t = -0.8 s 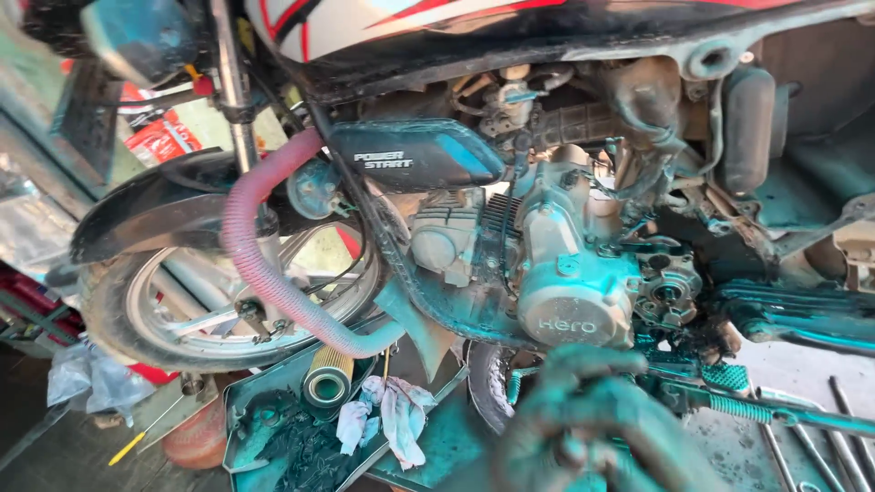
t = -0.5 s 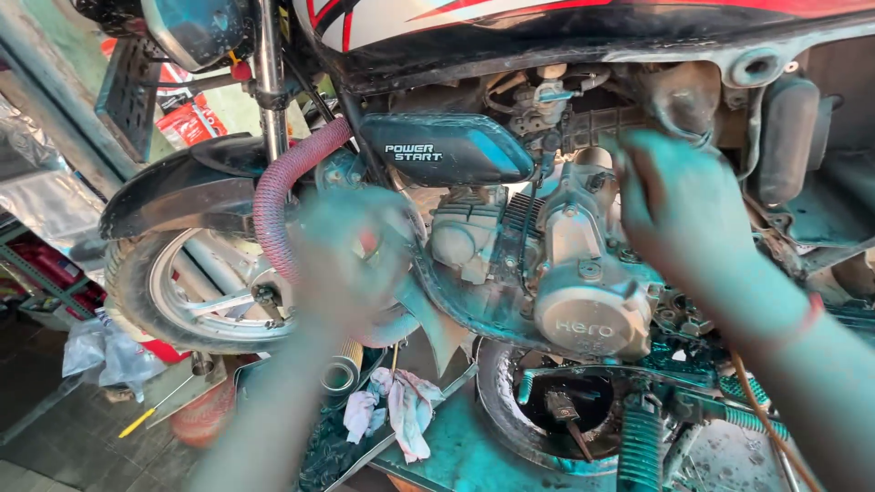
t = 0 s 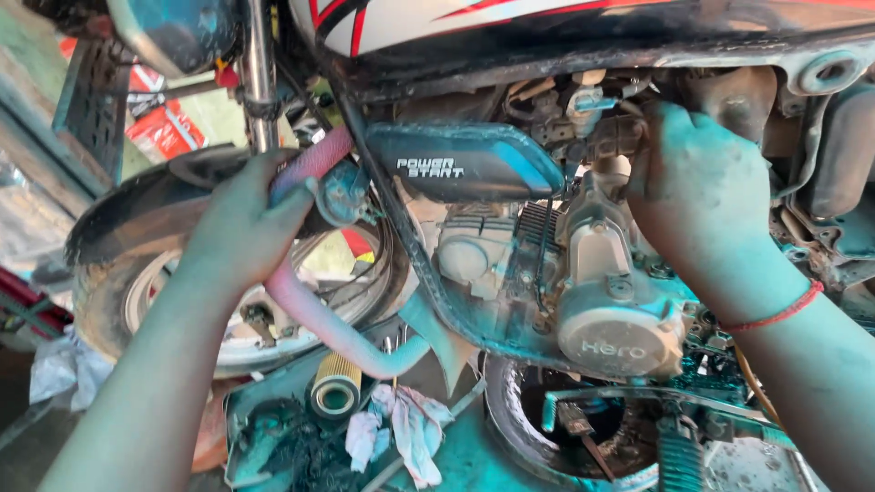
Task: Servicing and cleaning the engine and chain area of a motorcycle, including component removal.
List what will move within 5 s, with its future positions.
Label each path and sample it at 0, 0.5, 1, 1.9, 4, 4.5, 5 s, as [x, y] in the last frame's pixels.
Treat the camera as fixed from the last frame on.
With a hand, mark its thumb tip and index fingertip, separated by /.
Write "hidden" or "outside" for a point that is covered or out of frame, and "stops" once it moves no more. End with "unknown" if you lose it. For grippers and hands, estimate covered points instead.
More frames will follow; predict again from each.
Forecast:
thin amber fuel hose: [753, 384] [711, 356] [670, 328] [668, 318] hidden outside outside
right hand: [646, 144]/[656, 129] [631, 122]/[623, 123] [637, 104]/[632, 103] [637, 113]/[627, 109] unknown

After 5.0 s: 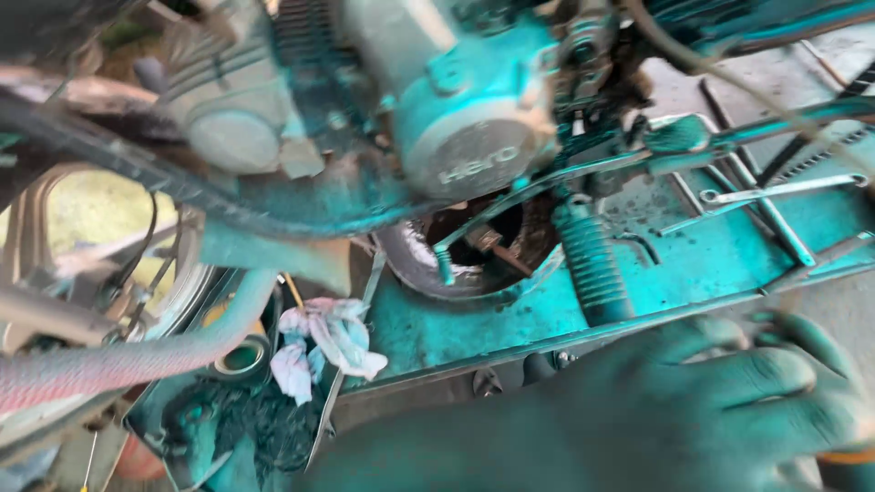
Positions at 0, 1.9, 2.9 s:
thin amber fuel hose: [793, 120] [612, 119] [645, 61]
left hand: [779, 449]/[810, 431] [577, 444]/[586, 436] outside
right hand: [764, 356]/[757, 349] [642, 88]/[656, 67] [605, 80]/[621, 67]

